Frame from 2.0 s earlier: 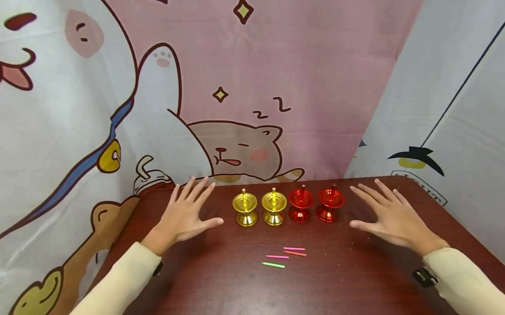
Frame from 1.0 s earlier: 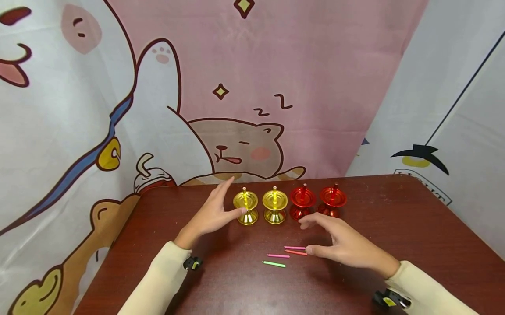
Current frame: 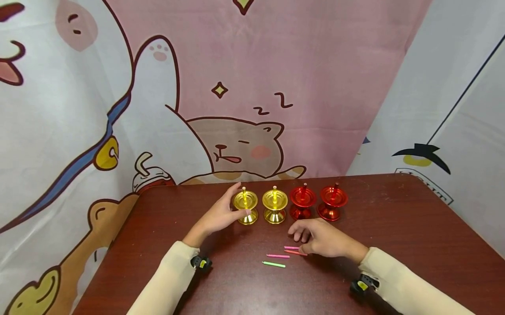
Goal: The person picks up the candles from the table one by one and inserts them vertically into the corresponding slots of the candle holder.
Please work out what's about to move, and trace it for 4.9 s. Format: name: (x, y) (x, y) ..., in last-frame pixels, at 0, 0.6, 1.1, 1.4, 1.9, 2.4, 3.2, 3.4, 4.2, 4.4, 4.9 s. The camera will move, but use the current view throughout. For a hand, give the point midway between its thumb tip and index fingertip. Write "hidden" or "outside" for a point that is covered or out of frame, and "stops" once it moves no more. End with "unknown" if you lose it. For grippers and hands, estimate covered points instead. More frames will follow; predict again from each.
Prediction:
pink candle: (294, 248) (294, 248) (294, 248) (295, 246) (296, 250) (297, 248) (298, 243) (295, 244) (285, 240) (282, 237) (277, 227)
red-orange candle: (296, 252) (296, 252) (296, 252) (296, 252) (296, 252) (296, 252) (293, 242) stops
right hand: (300, 244) (303, 245) (305, 247) (307, 250) (311, 252) (307, 251) (306, 245) (304, 246) (294, 248) (292, 245) (282, 236)

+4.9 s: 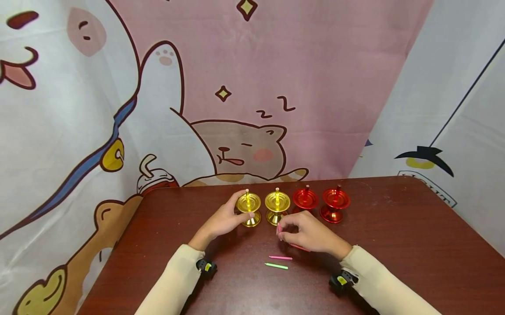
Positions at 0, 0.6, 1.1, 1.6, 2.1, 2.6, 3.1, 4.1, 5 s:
pink candle: (279, 228) (262, 209) (255, 189) (249, 182) (248, 182) stops
right hand: (284, 237) (266, 217) (258, 196) (253, 187) stops

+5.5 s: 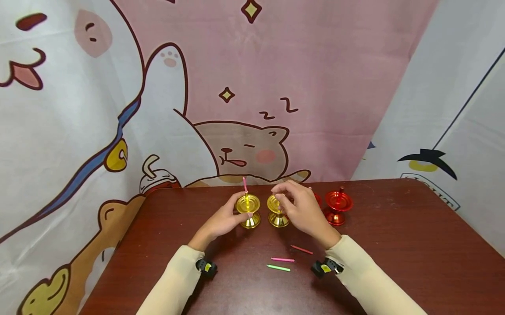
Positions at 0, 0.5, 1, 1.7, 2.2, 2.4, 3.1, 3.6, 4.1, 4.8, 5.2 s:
red-orange candle: (302, 249) (302, 249) (302, 249) (302, 249) (302, 249) (302, 249) (302, 249) (301, 251) (300, 229) (293, 196) (285, 183)
left hand: (255, 203) (253, 200) (243, 184) (286, 201) (290, 199) (291, 200) (288, 203) (287, 203) stops
right hand: (280, 196) (307, 219) (310, 247) (309, 252) (312, 254) (312, 255) (313, 256) (314, 253) (313, 236) (299, 205) (291, 190)

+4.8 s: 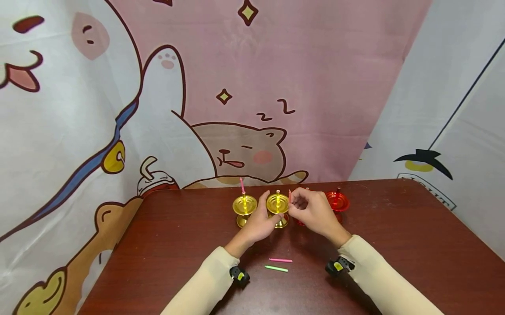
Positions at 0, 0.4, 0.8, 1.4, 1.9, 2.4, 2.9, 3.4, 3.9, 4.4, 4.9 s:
red-orange candle: (290, 197) (283, 184) (281, 184) stops
right hand: (297, 206) (288, 191) (286, 189) (285, 189) (284, 189) (284, 190) (290, 192) (296, 216) (294, 246) (291, 262) (298, 262)

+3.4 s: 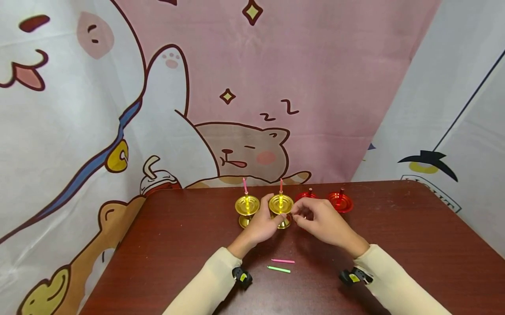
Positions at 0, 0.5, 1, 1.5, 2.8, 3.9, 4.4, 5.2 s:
pink candle: (283, 261) (283, 261) (283, 261) (287, 261) (322, 228) (317, 183) (315, 179) (314, 180)
left hand: (284, 204) (285, 205) (284, 205) (284, 205) (301, 223) (312, 210) stops
right hand: (299, 216) (297, 247) (293, 263) (301, 263) (330, 237) (322, 190) (320, 185) (318, 187)

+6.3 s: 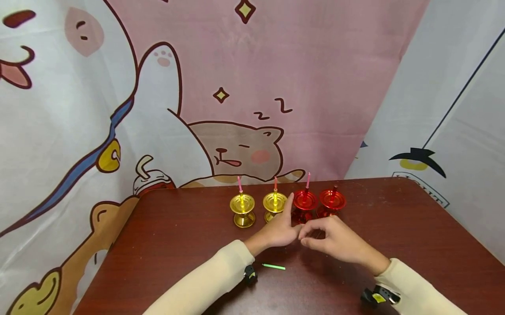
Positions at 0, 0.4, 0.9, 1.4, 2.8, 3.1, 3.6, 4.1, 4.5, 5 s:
green candle: (274, 266) (274, 266) (274, 276) (294, 284) (339, 216) (341, 201) (337, 185) (340, 175) (345, 178) (343, 178)
left hand: (305, 208) (305, 211) (305, 212) (305, 212) (315, 217) (327, 219) (339, 217) (339, 214) (337, 212) (338, 210)
right hand: (306, 242) (289, 268) (289, 278) (307, 284) (350, 220) (350, 208) (347, 192) (348, 183) stops

